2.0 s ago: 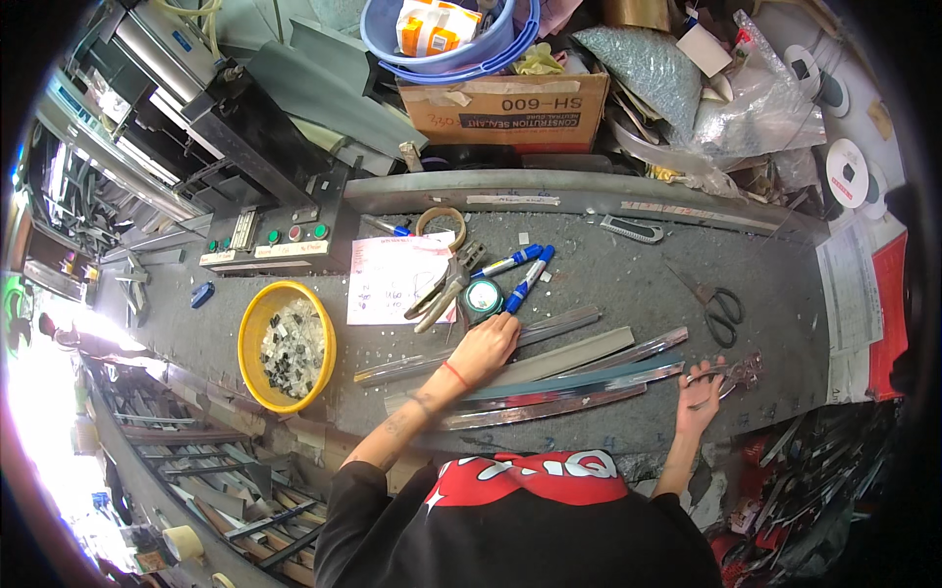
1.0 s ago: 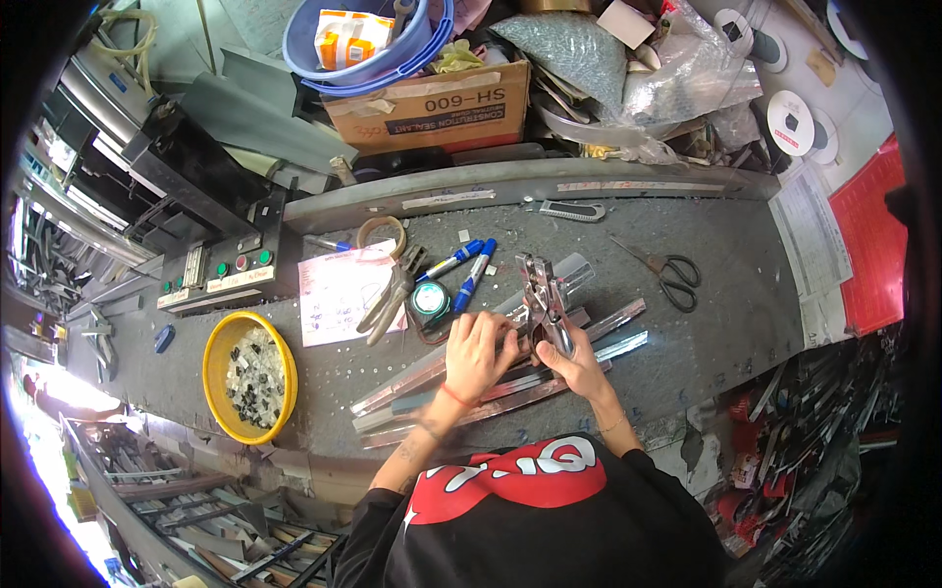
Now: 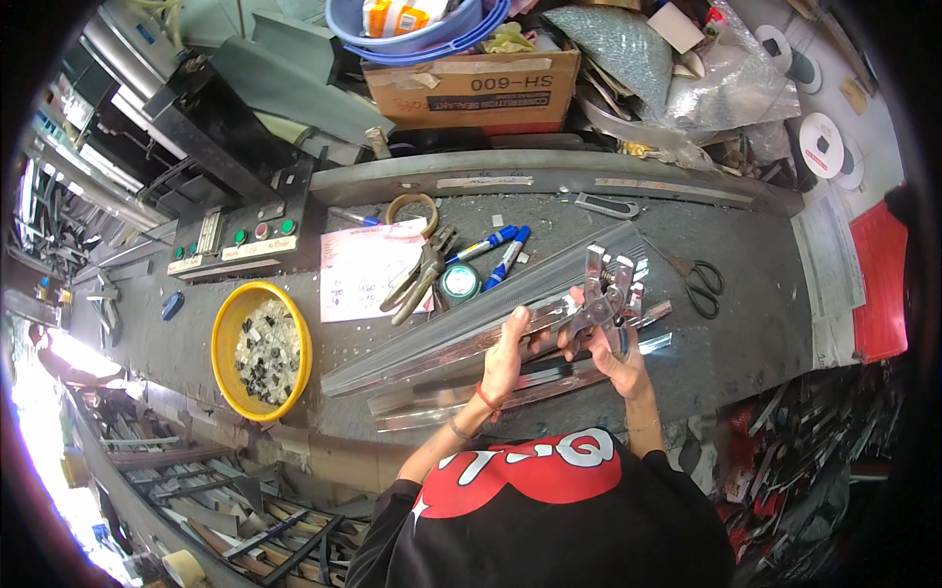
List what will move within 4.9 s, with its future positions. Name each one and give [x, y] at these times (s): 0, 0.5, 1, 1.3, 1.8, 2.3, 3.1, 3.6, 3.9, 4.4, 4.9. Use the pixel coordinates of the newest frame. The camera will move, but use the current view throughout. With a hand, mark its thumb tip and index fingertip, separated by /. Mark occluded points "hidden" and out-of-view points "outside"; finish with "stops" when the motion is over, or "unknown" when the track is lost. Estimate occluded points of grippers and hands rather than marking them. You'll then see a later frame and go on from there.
chrome punch pliers: [603, 306] [557, 356] [536, 341] [538, 340] [530, 334] [524, 336] [521, 325] [521, 341] [548, 339] [668, 357] [636, 435]
dark gray pleated mesh strip: [486, 316] [436, 300] [456, 319] [460, 310] [460, 312] [454, 320] [439, 330] [418, 340] [422, 274] [550, 300] [535, 305]
left hand: [521, 309]/[538, 319] [465, 294]/[485, 290] [480, 313]/[506, 323] [490, 302]/[508, 316] [487, 306]/[503, 322] [479, 317]/[500, 313] [487, 297]/[506, 313] [474, 306]/[478, 284] [460, 282]/[459, 267] [481, 284]/[483, 285] [477, 308]/[500, 308]
right hand: [597, 352]/[577, 291] [550, 407]/[547, 337] [539, 401]/[526, 319] [551, 405]/[531, 320] [543, 395]/[520, 317] [537, 394]/[510, 316] [521, 362]/[501, 333] [519, 371]/[507, 339] [550, 385]/[553, 335] [651, 391]/[650, 361] [625, 457]/[621, 436]

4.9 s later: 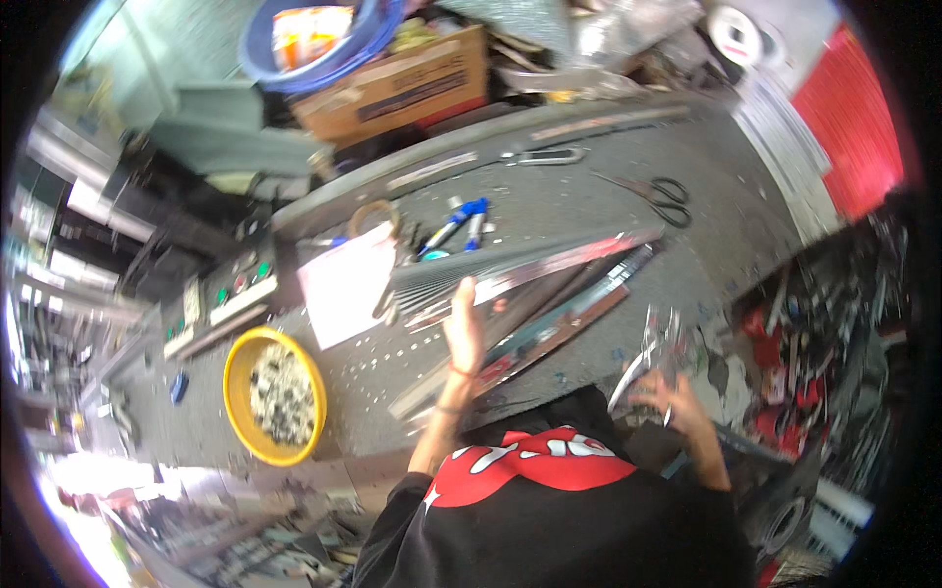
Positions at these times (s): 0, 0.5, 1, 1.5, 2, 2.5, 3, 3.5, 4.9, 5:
chrome punch pliers: [655, 357] [617, 345] [535, 346] [531, 348] [530, 360] [522, 347] [583, 346] [598, 362] [617, 260] [616, 262]
dark gray pleated mesh strip: [515, 268] [491, 266] [501, 273] [505, 281] [502, 289] [488, 292] [442, 245] stops
left hand: [461, 284]/[483, 280] [458, 304]/[477, 327] [475, 312]/[496, 333] [482, 319]/[506, 338] [477, 321]/[508, 345] [477, 325]/[504, 334] [458, 317]/[456, 320] [487, 302]/[479, 307] [547, 311]/[534, 310] [548, 313]/[535, 312]
right hand: [652, 381]/[641, 364] [614, 406]/[592, 362] [560, 395]/[535, 371] [553, 396]/[523, 360] [543, 403]/[514, 355] [542, 384]/[526, 370] [608, 400]/[585, 371] [597, 426]/[582, 380] [598, 305]/[592, 276] [598, 307]/[592, 278]

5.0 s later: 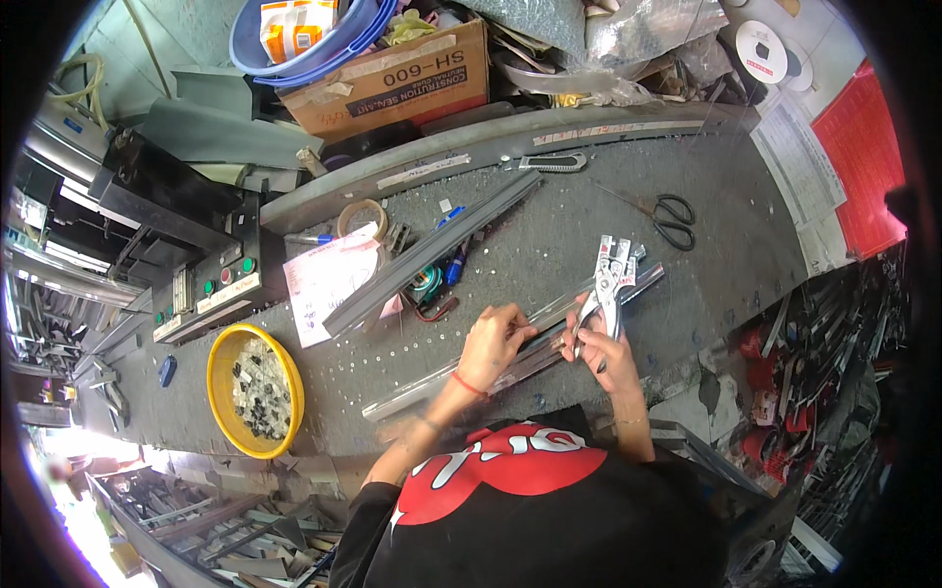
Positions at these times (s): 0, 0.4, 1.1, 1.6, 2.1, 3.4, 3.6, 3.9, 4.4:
chrome punch pliers: [608, 285] [591, 294] [571, 305] [566, 305] [564, 337] [538, 344] [534, 345] [532, 332] [518, 308]
beige pleated mesh strip: [478, 354] [503, 342] [498, 348] [469, 353] [454, 328] [433, 340] [433, 340] [437, 338] [424, 340]
left hand: [532, 331]/[519, 328] [521, 319]/[514, 319] [522, 341]/[522, 329] [537, 377]/[540, 377] [497, 319]/[521, 333] [493, 325]/[501, 300] [491, 327]/[499, 302] [492, 327]/[491, 298] [479, 304]/[477, 277]
right hand: [583, 332]/[581, 299] [575, 345]/[569, 301] [566, 358]/[557, 321] [561, 365]/[547, 321] [549, 395]/[534, 355] [546, 410]/[522, 323] [545, 403]/[518, 323] [532, 371]/[513, 320] [524, 338]/[506, 302]

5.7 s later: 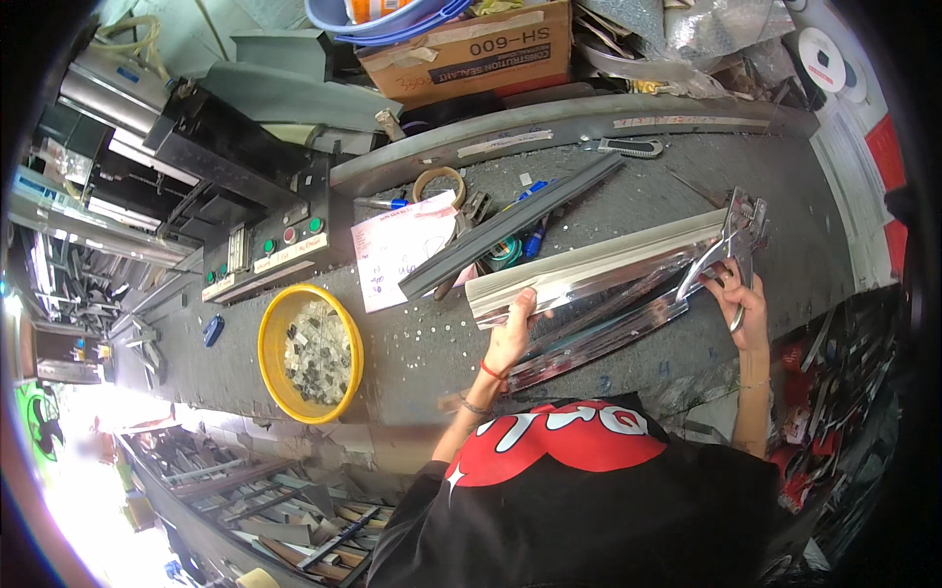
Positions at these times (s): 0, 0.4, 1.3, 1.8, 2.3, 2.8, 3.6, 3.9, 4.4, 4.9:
chrome punch pliers: [730, 247] [666, 385] [599, 336] [591, 334] [591, 342] [590, 348] [607, 330] [622, 354] [654, 373] [754, 312]
beige pleated mesh strip: [596, 266] [580, 247] [591, 248] [585, 261] [588, 265] [602, 268] [591, 251] [518, 188] [510, 158] [510, 158]
gray pleated mesh strip: [596, 312] [596, 312] [596, 312] [596, 312] [596, 312] [596, 312] [596, 312] [596, 312] [621, 302] [630, 295]
left hand: [522, 285]/[542, 293] [548, 284]/[558, 299] [559, 286]/[572, 306] [554, 295]/[573, 314] [559, 304]/[573, 318] [571, 306]/[587, 319] [563, 279]/[572, 303] [480, 232]/[501, 240] [604, 314]/[603, 294] [613, 302]/[612, 283]
right hand: [731, 299]/[723, 254] [655, 436]/[636, 399] [597, 390]/[585, 359] [595, 388]/[581, 349] [592, 394]/[582, 343] [588, 399]/[580, 365] [620, 383]/[604, 363] [637, 406]/[623, 380] [634, 429]/[633, 376] [729, 336]/[755, 310]

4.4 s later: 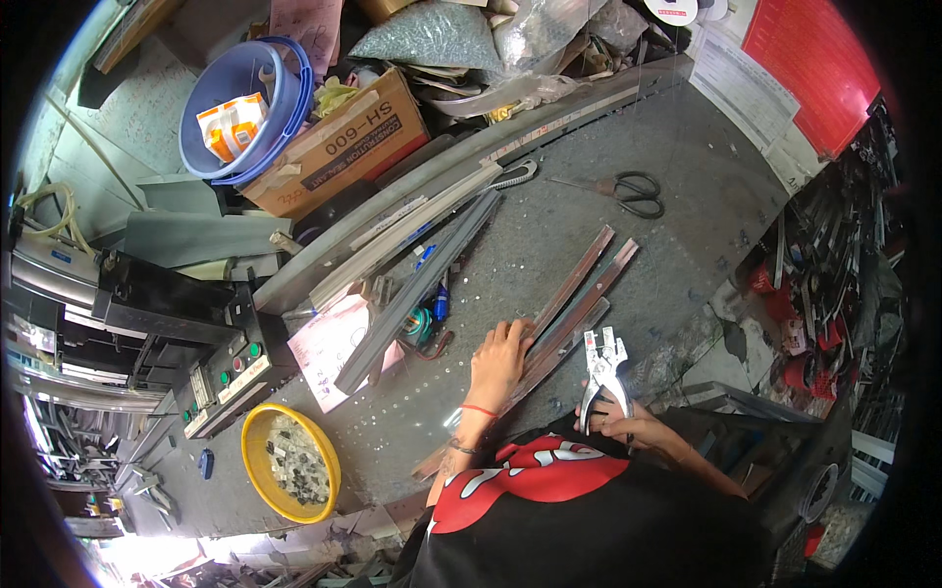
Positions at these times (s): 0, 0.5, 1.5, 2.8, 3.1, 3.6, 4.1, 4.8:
chrome punch pliers: [603, 375] [685, 275] [613, 247] [542, 310] [553, 311] [542, 313] [521, 347] [513, 347]
gray pleated mesh strip: [533, 331] [545, 322] [521, 331] [458, 370] [453, 366] [392, 414] [389, 381] [375, 398]
left hand: [533, 342]/[525, 324] [540, 327]/[532, 311] [534, 287]/[527, 287] [505, 321]/[536, 327] [498, 326]/[519, 333] [466, 338]/[473, 331] [456, 340]/[471, 319] [455, 342]/[485, 350]
right hand: [603, 433]/[586, 385] [668, 308]/[685, 272] [599, 297]/[587, 252] [545, 355]/[531, 313] [552, 363]/[541, 327] [548, 380]/[520, 324] [549, 407]/[507, 332] [539, 402]/[493, 345]

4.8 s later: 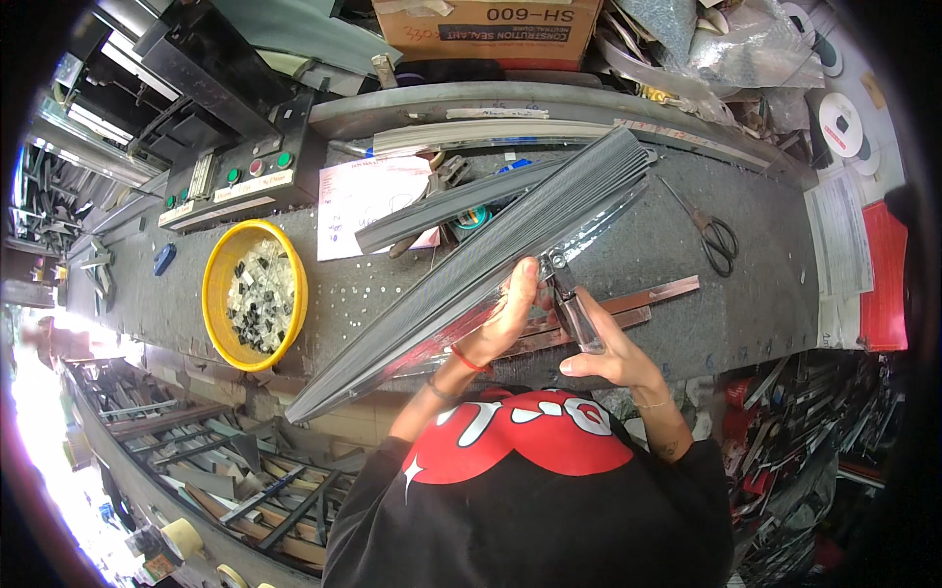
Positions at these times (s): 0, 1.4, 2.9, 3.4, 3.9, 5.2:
chrome punch pliers: [568, 301] [606, 227] [577, 359] [582, 357] [574, 359] [591, 369]
gray pleated mesh strip: [474, 272] [471, 233] [592, 269] [592, 283] [589, 286] [517, 151]
left hand: [528, 262]/[541, 288] [517, 228]/[530, 246] [556, 300]/[557, 325] [555, 316]/[559, 338] [552, 318]/[555, 339] [468, 238]/[471, 223]
right hand: [564, 369]/[546, 287] [607, 285]/[584, 244] [570, 411]/[566, 376] [576, 404]/[565, 364] [567, 405]/[563, 356] [588, 427]/[586, 384]

